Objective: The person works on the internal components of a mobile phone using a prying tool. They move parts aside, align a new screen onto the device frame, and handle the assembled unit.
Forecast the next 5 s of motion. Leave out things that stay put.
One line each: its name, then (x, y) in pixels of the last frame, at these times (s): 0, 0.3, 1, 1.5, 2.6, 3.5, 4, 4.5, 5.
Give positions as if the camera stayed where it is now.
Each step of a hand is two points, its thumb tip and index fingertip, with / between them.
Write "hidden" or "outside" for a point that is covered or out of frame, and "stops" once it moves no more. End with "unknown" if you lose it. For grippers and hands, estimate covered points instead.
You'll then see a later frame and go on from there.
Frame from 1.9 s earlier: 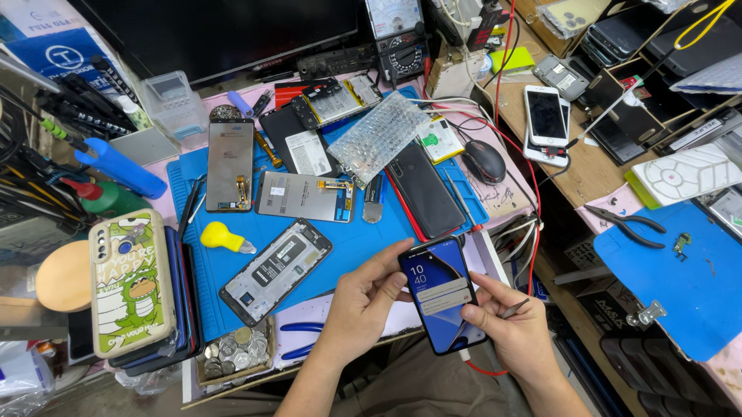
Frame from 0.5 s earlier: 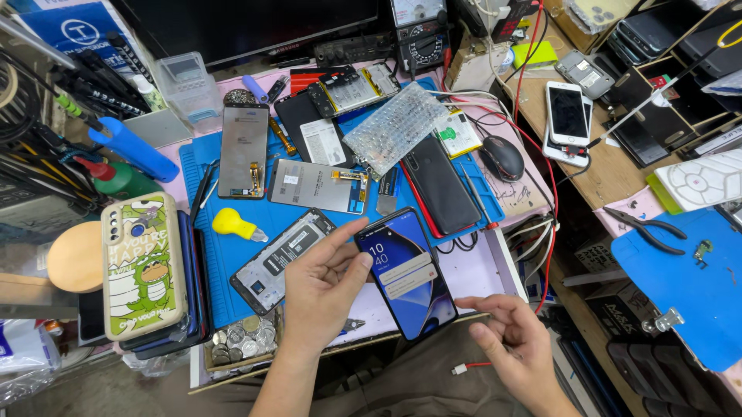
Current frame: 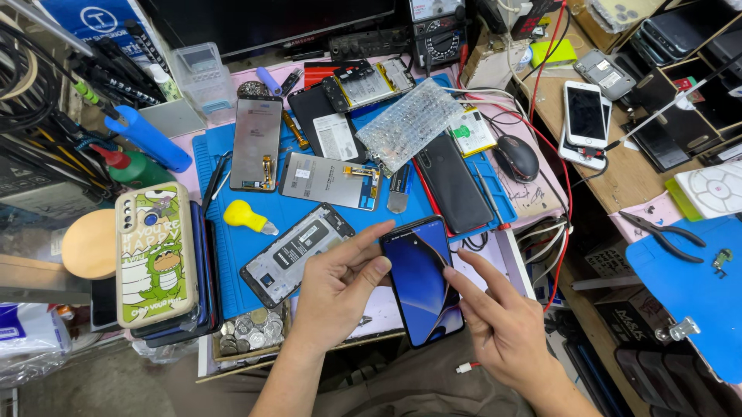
black smartphone with blue wallpaper: (423, 281) (422, 282) (425, 295) (422, 288) (427, 289) (494, 299) (490, 284) stops
Samsung phone frame with exposed battery: (297, 255) (297, 255) (297, 255) (297, 255) (297, 255) (297, 255) (310, 261) (316, 271) (320, 266)
thin metal prying tool: hidden hidden hidden hidden (460, 370) (546, 343) (583, 331) (390, 270) (388, 257)
left hand: (388, 263)/(391, 223) (385, 259)/(389, 222) (392, 268)/(397, 234) (386, 263)/(387, 233) (391, 267)/(392, 236) (414, 284)/(410, 253) (331, 284)/(302, 230) (332, 290)/(303, 237) (330, 288)/(304, 236)
right hand: (459, 297)/(449, 270) (472, 303)/(471, 263) (456, 323)/(463, 284) (441, 344)/(436, 322) (429, 343)/(432, 309) (494, 345)/(522, 288) (482, 316)/(517, 278) (400, 286)/(390, 259) (390, 275)/(383, 250)

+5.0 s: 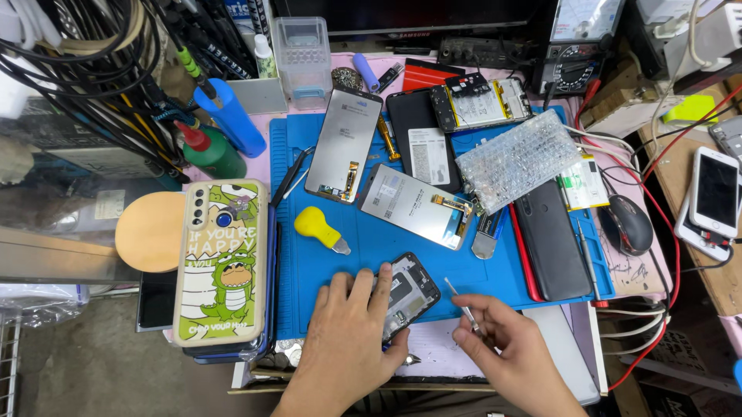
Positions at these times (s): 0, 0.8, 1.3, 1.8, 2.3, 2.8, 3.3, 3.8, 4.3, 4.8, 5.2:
Samsung phone frame with exposed battery: (392, 305) (396, 300) (393, 299) (395, 300) (395, 301) (392, 302) (394, 302) (393, 303) (406, 317) (404, 316) (399, 312)
thin metal prying tool: (464, 307) (455, 315) (449, 305) (449, 305) (438, 291) hidden hidden hidden hidden hidden hidden
left hand: (402, 335)/(382, 267) (402, 337)/(383, 266) (405, 333)/(391, 271) (403, 336)/(391, 271) (404, 338)/(392, 273) (404, 338)/(391, 273) (404, 339)/(392, 274) (403, 340)/(392, 274) (403, 360)/(415, 293) (401, 353)/(433, 302) (410, 338)/(429, 296)
right hand: (464, 329)/(458, 295) (457, 332)/(455, 303) (450, 320)/(445, 291) (449, 317)/(441, 285) (444, 305)/(436, 280) (436, 296)/(427, 270) (431, 286)/(422, 262) (430, 284)/(418, 262) (449, 297)/(442, 273) (473, 327)/(468, 300) (464, 325)/(462, 297)

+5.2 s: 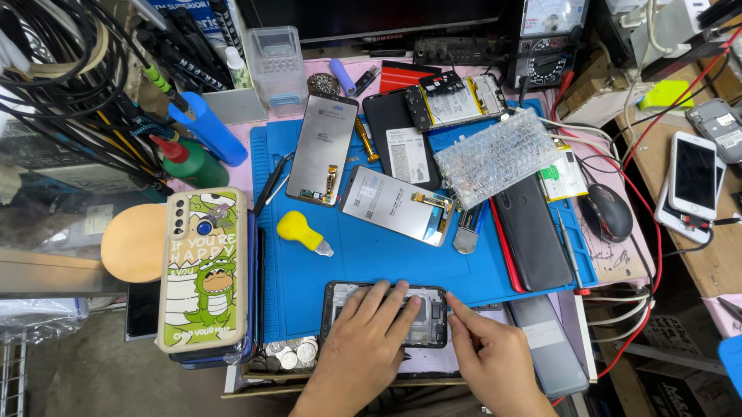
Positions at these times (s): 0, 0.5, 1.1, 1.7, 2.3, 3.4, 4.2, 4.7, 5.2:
Samsung phone frame with exposed battery: (385, 314) (381, 313) (376, 314) (375, 311) (373, 310) (374, 313) (408, 347) (405, 336) (371, 333)
thin metal prying tool: hidden hidden hidden hidden hidden hidden (422, 274) (427, 289) (432, 303)
left hand: (396, 339)/(413, 297) (392, 332)/(410, 299) (386, 333)/(401, 309) (386, 326)/(401, 307) (387, 329)/(398, 312) (385, 333)/(398, 312) (406, 378)/(428, 367) (381, 365)/(334, 308) (400, 377)/(333, 290)
right hand: (452, 323)/(449, 296) (456, 313)/(438, 290) (449, 322)/(431, 298) (440, 313)/(421, 289) (404, 298)/(387, 282) (388, 292)/(366, 274) (421, 287)/(413, 251) (434, 282)/(425, 280) (428, 312)/(426, 286)

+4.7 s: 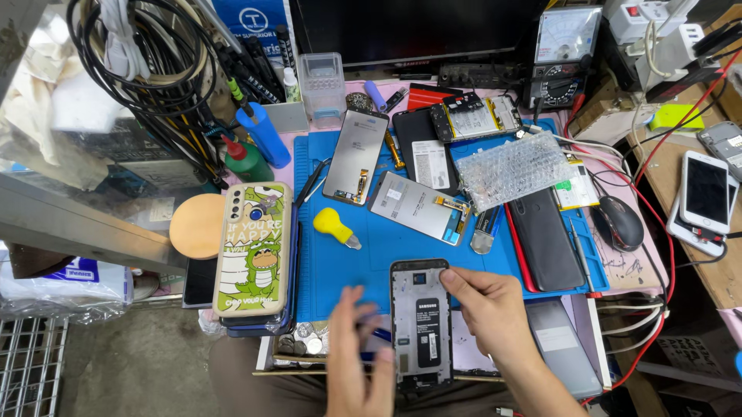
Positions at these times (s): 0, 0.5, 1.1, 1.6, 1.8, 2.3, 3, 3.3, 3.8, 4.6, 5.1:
Samsung phone frame with exposed battery: (421, 328) (390, 323) (392, 321) (388, 322) (388, 320) (390, 316) (391, 317) (396, 320) (404, 315) (406, 317) (412, 320)
left hand: (399, 346)/(359, 291) (416, 364)/(356, 282) (412, 365)/(356, 281) (403, 362)/(355, 280) (402, 362)/(356, 280) (403, 362)/(356, 277) (402, 363)/(356, 279) (404, 365)/(365, 272) (414, 362)/(381, 270) (417, 364)/(382, 275) (402, 369)/(403, 278)
right hand: (449, 278)/(440, 277) (443, 305)/(442, 282) (428, 297)/(422, 276) (419, 289)/(405, 272) (406, 283)/(396, 272) (398, 278)/(386, 266) (394, 273)/(380, 265) (420, 269)/(404, 253) (445, 301)/(438, 282) (416, 275)/(408, 263) (452, 292)/(443, 274)

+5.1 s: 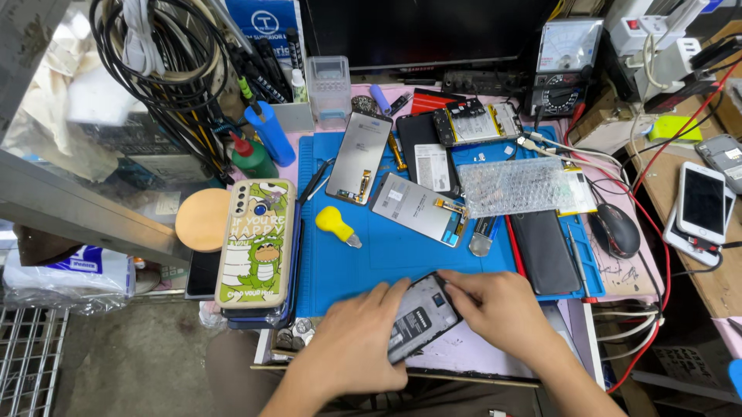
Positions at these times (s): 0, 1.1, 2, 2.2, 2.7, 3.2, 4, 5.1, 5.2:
Samsung phone frame with exposed battery: (409, 320) (399, 295) (395, 291) stops
thin metal prying tool: hidden hidden (421, 358) (451, 324) (419, 297) stops
left hand: (398, 368)/(402, 277) (370, 304)/(412, 264) (413, 358)/(399, 353) (392, 367)/(372, 367) (359, 259)/(357, 255) (353, 269)/(349, 257) (318, 375)/(302, 391) (334, 344)/(327, 343) (341, 340)/(336, 332)
right hand: (450, 293)/(442, 274) (453, 288)/(442, 275) (435, 362)/(425, 366) (456, 332)/(445, 325) (406, 302)/(408, 274) (405, 305)/(406, 280) stops

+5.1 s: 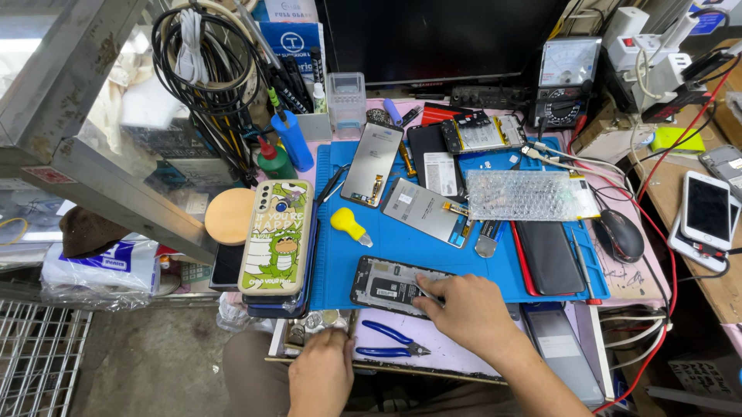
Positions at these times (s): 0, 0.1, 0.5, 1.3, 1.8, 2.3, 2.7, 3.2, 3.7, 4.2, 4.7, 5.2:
Samsung phone frame with exposed battery: (403, 288) (404, 289) (405, 287) (407, 289) (404, 288) (401, 291) (414, 305) (398, 324) stops
thin metal prying tool: (430, 297) (432, 298) (458, 282) (463, 285) hidden hidden hidden (453, 283) (452, 295) (430, 284) (441, 294) (438, 288)
left hand: (349, 341)/(342, 340) (356, 336)/(352, 329) (423, 327)/(422, 290) (403, 319)/(419, 291) (409, 322)/(417, 291) (430, 339)/(430, 330) (410, 324)/(419, 314) (379, 325)/(386, 323) (372, 319)/(378, 312) stops
right hand: (417, 303)/(419, 283) (418, 304)/(418, 281) (449, 289)/(443, 266) (451, 286)/(443, 272) (381, 261)/(372, 259) (373, 265)/(364, 257) (402, 259)/(395, 249) (441, 285)/(432, 265) (438, 296)/(432, 282) (425, 290)/(419, 280) (429, 293)/(422, 281) (433, 291)/(424, 280)

